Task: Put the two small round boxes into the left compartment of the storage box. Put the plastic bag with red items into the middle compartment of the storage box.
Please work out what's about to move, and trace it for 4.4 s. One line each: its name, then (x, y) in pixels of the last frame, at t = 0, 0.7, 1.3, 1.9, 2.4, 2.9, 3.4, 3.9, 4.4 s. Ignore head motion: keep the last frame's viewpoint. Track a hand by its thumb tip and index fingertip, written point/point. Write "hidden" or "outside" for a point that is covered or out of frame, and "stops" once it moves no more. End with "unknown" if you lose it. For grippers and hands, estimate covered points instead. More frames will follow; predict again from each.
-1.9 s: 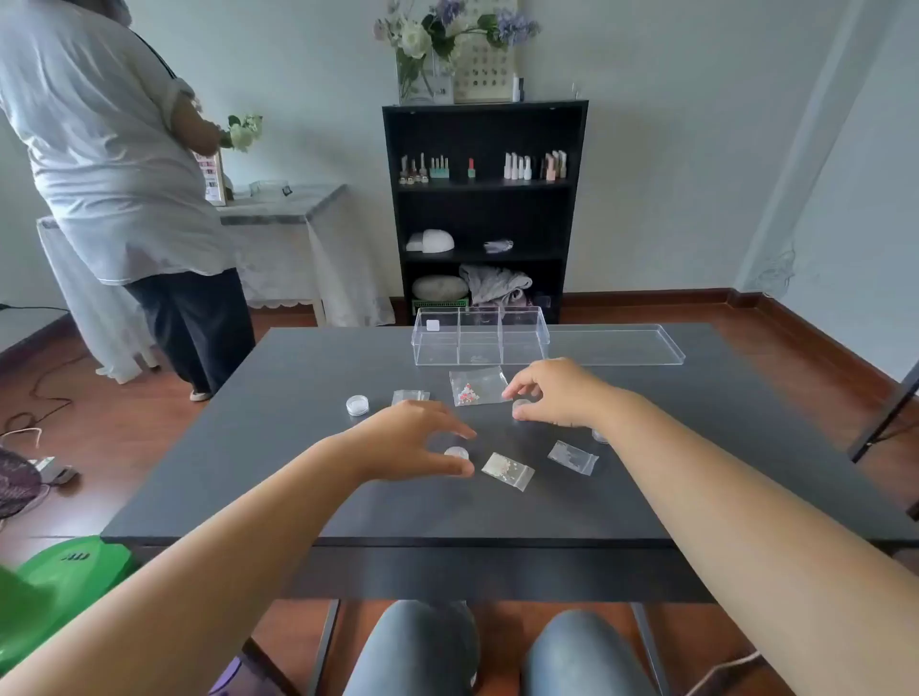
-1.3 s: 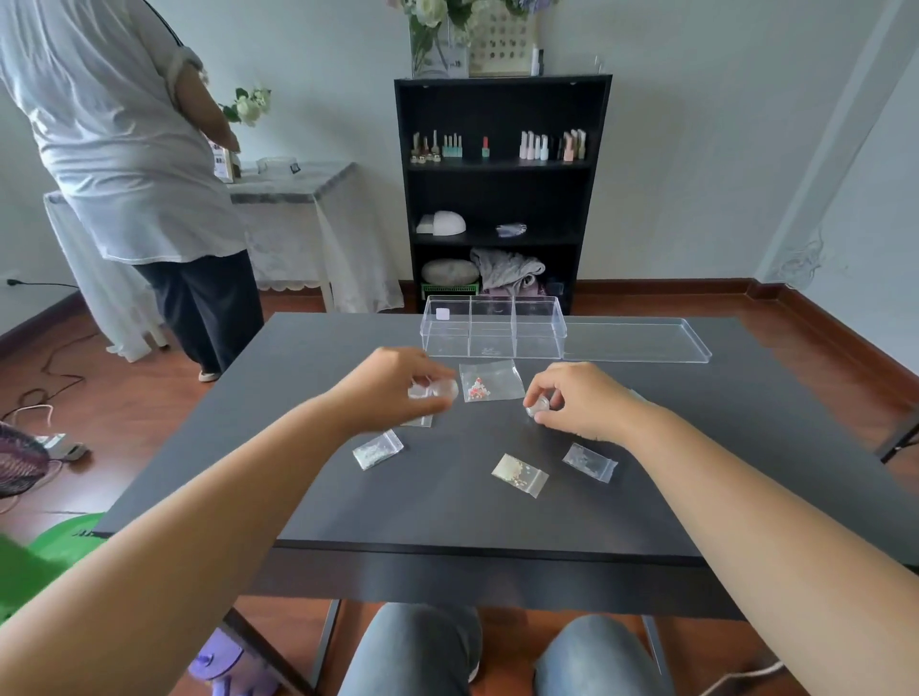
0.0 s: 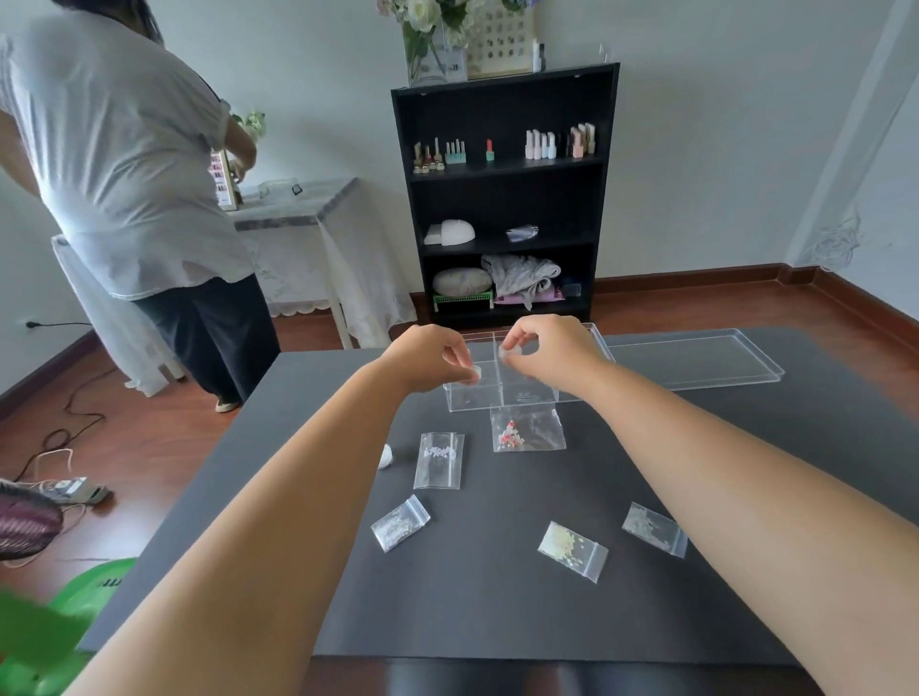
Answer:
small round clear jar: (471, 373) (458, 394) (462, 397) (461, 406) stops
small round clear jar: (513, 354) (511, 364) (500, 362) (485, 390) (485, 405) stops
small round clear jar: (383, 456) (383, 456) (383, 456) (383, 456) (383, 456) (383, 456) (402, 451) (458, 378) (471, 376)
small round clear jar: (699, 501) (699, 501) (699, 501) (699, 501) (699, 501) (699, 501) (698, 491) (587, 423) (569, 425)
left hand: (479, 378)/(468, 370) (461, 406)/(462, 388) (465, 386)/(465, 381) (442, 375)/(447, 357) (444, 378)/(444, 355) (397, 469)/(406, 442) (423, 453)/(428, 430) (464, 392)/(467, 369) (473, 381)/(483, 373)
right hand: (505, 354)/(506, 351) (502, 366)/(507, 363) (493, 366)/(495, 363) (487, 394)/(481, 386) (482, 377)/(468, 367) (621, 430)/(615, 425) (679, 503)/(663, 480) (572, 434)/(562, 409) (551, 431)/(550, 409)

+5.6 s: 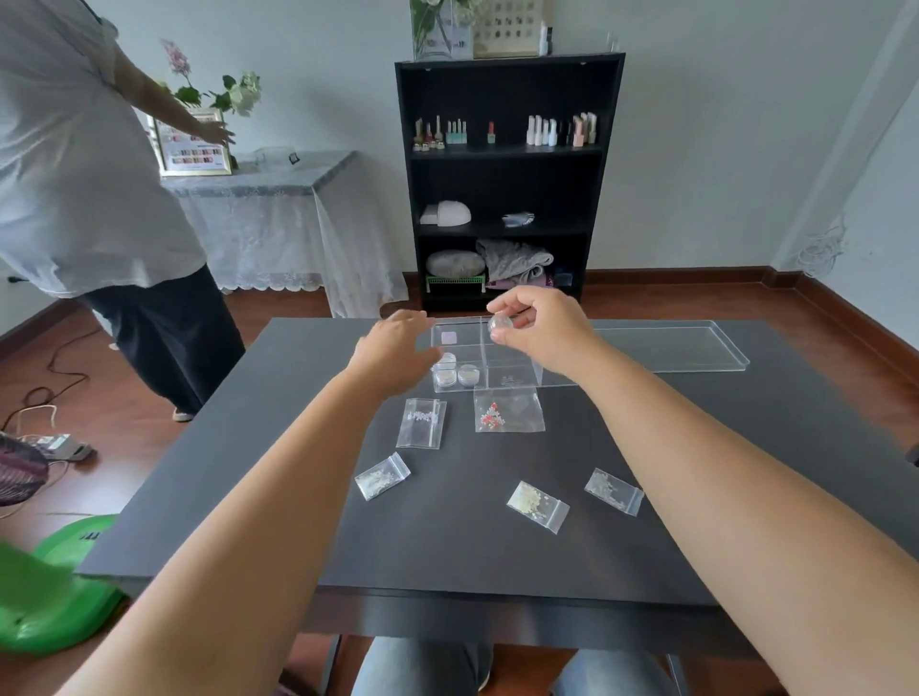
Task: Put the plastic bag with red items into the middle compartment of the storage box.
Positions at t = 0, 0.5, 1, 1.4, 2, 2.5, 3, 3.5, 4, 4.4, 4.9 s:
small round clear jar: (501, 323) (465, 341) (464, 360) stops
plastic bag with red items: (510, 410) (510, 410) (510, 410) (510, 410) (510, 410) (510, 410) (515, 415) (526, 310) (511, 338) (517, 360) (515, 370)
plastic bag with white items: (422, 423) (422, 423) (422, 423) (422, 423) (422, 423) (422, 423) (440, 413) (472, 350) (473, 332) stops
left hand: (440, 344)/(433, 318) (432, 348)/(429, 334) (430, 349)/(429, 336) (430, 350)/(429, 337) (442, 379)/(433, 390) (434, 448)/(425, 404) (449, 415)/(445, 406) (455, 351)/(471, 348) (456, 336)/(469, 330) (456, 339)/(461, 339) (458, 342)/(464, 341)
right hand: (490, 333)/(488, 313) (471, 345)/(453, 336) (456, 362)/(455, 356) (469, 355)/(455, 360) (501, 341)/(483, 350) (503, 410)/(543, 404) (538, 406)/(538, 408) (567, 305)/(549, 297) (553, 316)/(515, 327) (537, 325)/(532, 336) (515, 331)/(507, 357)

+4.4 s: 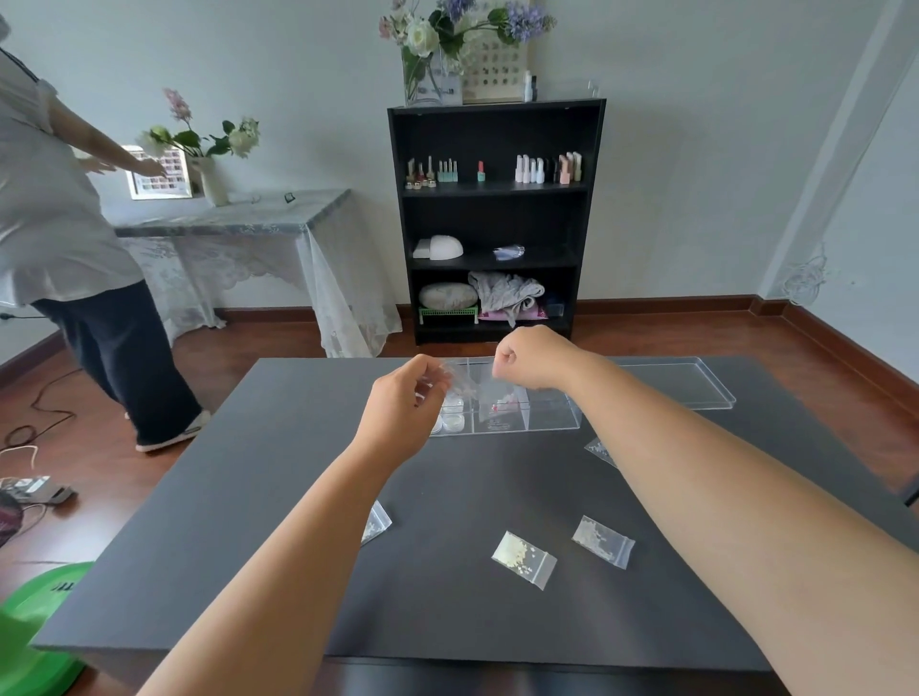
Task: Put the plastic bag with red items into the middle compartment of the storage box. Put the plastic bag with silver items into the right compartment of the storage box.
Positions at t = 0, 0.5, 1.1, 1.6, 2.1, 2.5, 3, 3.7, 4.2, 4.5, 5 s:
plastic bag with white items: (455, 379) (459, 379) (461, 357) (470, 355) (498, 388) (501, 401) (501, 401) hidden hidden hidden hidden
plastic bag with white label: (599, 451) (599, 451) (599, 451) (599, 451) (599, 451) (632, 463) (621, 415) (492, 384) (486, 398) (489, 400) (497, 399)
left hand: (441, 383)/(447, 382) (444, 385)/(450, 385) (447, 365)/(451, 347) (458, 359)/(471, 330) (490, 374)/(503, 373) (490, 379)/(489, 366) (462, 397)/(463, 376) (453, 399)/(448, 378) (451, 400)/(451, 383) (451, 399)/(451, 382) (411, 417)/(417, 403)
right hand: (523, 367)/(518, 378) (502, 372)/(495, 398) (498, 375)/(489, 387) (529, 354)/(503, 361) (627, 417)/(609, 415) (610, 471)/(613, 431) (612, 390)/(597, 398) (496, 377)/(491, 365) (491, 377)/(498, 390) (504, 372)/(507, 388) (575, 411)/(560, 405)

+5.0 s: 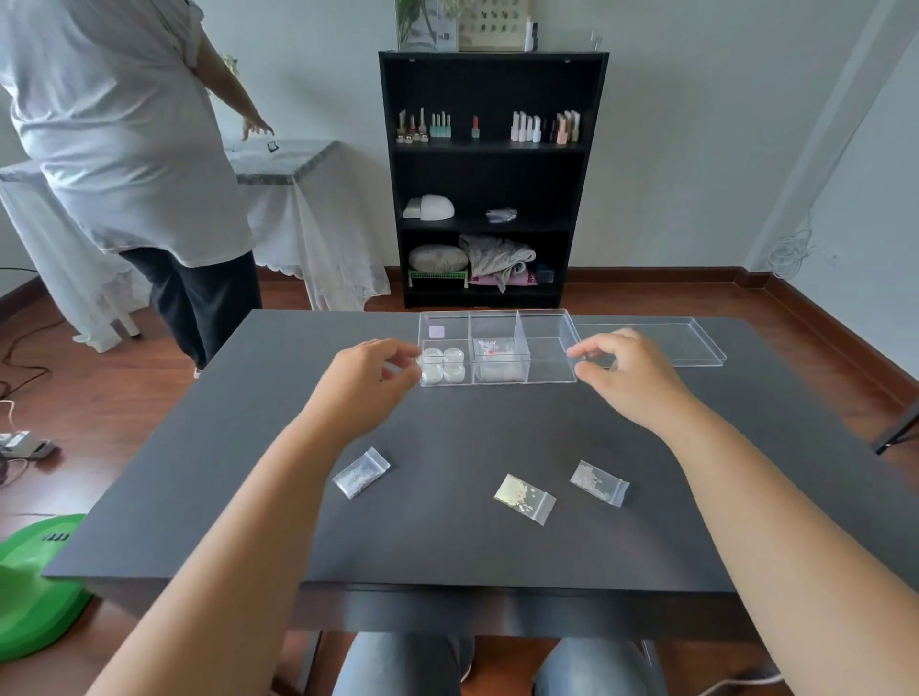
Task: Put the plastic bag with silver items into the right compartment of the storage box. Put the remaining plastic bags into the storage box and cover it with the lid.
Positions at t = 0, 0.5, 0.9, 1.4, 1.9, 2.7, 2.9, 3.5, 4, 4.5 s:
small bag with silver items: (599, 484) (599, 484) (585, 467) (583, 342) (558, 329) (545, 364) stops
small bag with pale silver beads: (362, 472) (362, 472) (397, 497) (482, 415) (483, 425) (477, 416) (477, 416) (474, 413) (475, 409) (528, 331)
small bag with gold items: (526, 498) (526, 498) (526, 498) (526, 498) (526, 498) (526, 498) (526, 498) (526, 498) (530, 498) (577, 447)
left hand: (416, 366)/(420, 353) (379, 487)/(379, 454) (424, 492)/(410, 468) (467, 418)/(480, 417) (467, 422)/(484, 423) (472, 415)/(483, 412) (472, 415)/(483, 412) (470, 411)/(477, 411) (467, 407)/(475, 405) (544, 330)/(542, 333)
right hand: (576, 363)/(562, 357) (597, 501)/(593, 453) (582, 491)/(590, 477) (588, 348)/(582, 331) (569, 326)/(565, 327) (540, 343)/(535, 352) (536, 342)/(532, 358) (522, 512)/(532, 475) (535, 514)/(544, 496) (578, 457)/(581, 452)

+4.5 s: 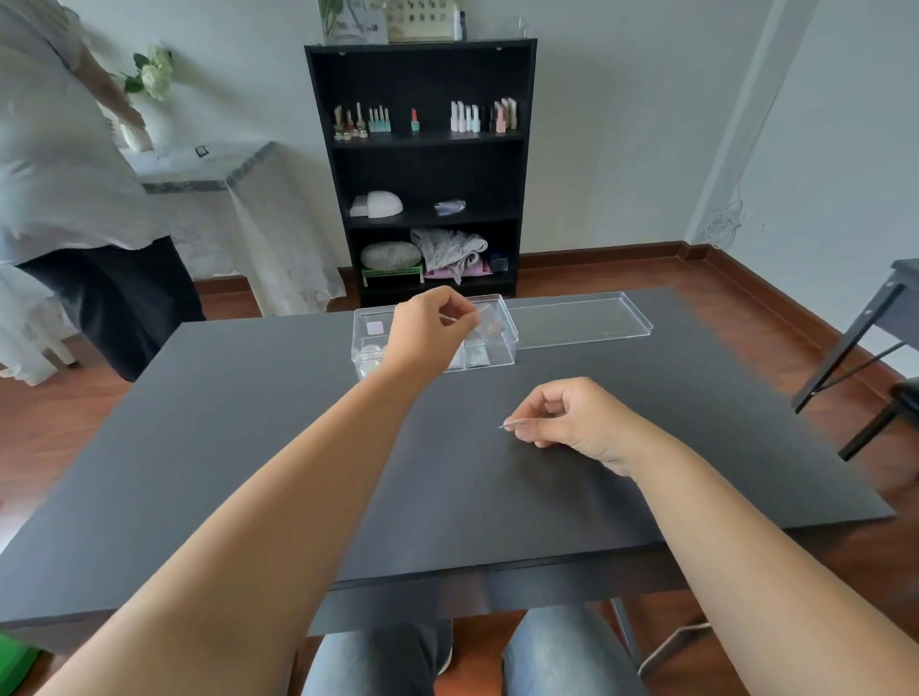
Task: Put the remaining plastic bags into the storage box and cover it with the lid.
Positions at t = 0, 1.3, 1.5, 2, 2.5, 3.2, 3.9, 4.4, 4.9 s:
small bag with pale silver beads: (458, 317) (491, 351) (491, 351) hidden hidden hidden hidden hidden hidden
small bag with gold items: (510, 425) (530, 362) (510, 311) (497, 340) (490, 350) stops
clear rectangular lid: (577, 320) (577, 320) (577, 320) (577, 320) (577, 320) (577, 320) (605, 342) (576, 293) (446, 273)
left hand: (475, 315)/(472, 318) (444, 318)/(454, 317) (426, 348)/(433, 343) (409, 352)/(417, 343) (410, 352)/(418, 343) (462, 358)/(470, 349) (525, 358)/(551, 342) (491, 311)/(475, 308) (367, 304)/(356, 292)
right hand: (513, 435)/(515, 429) (553, 363)/(541, 352) (529, 302)/(524, 295) (504, 320)/(485, 326) (496, 316)/(501, 323) (588, 342)/(581, 342) (645, 354)/(635, 352) (643, 307)/(653, 282) (533, 277)/(531, 287)

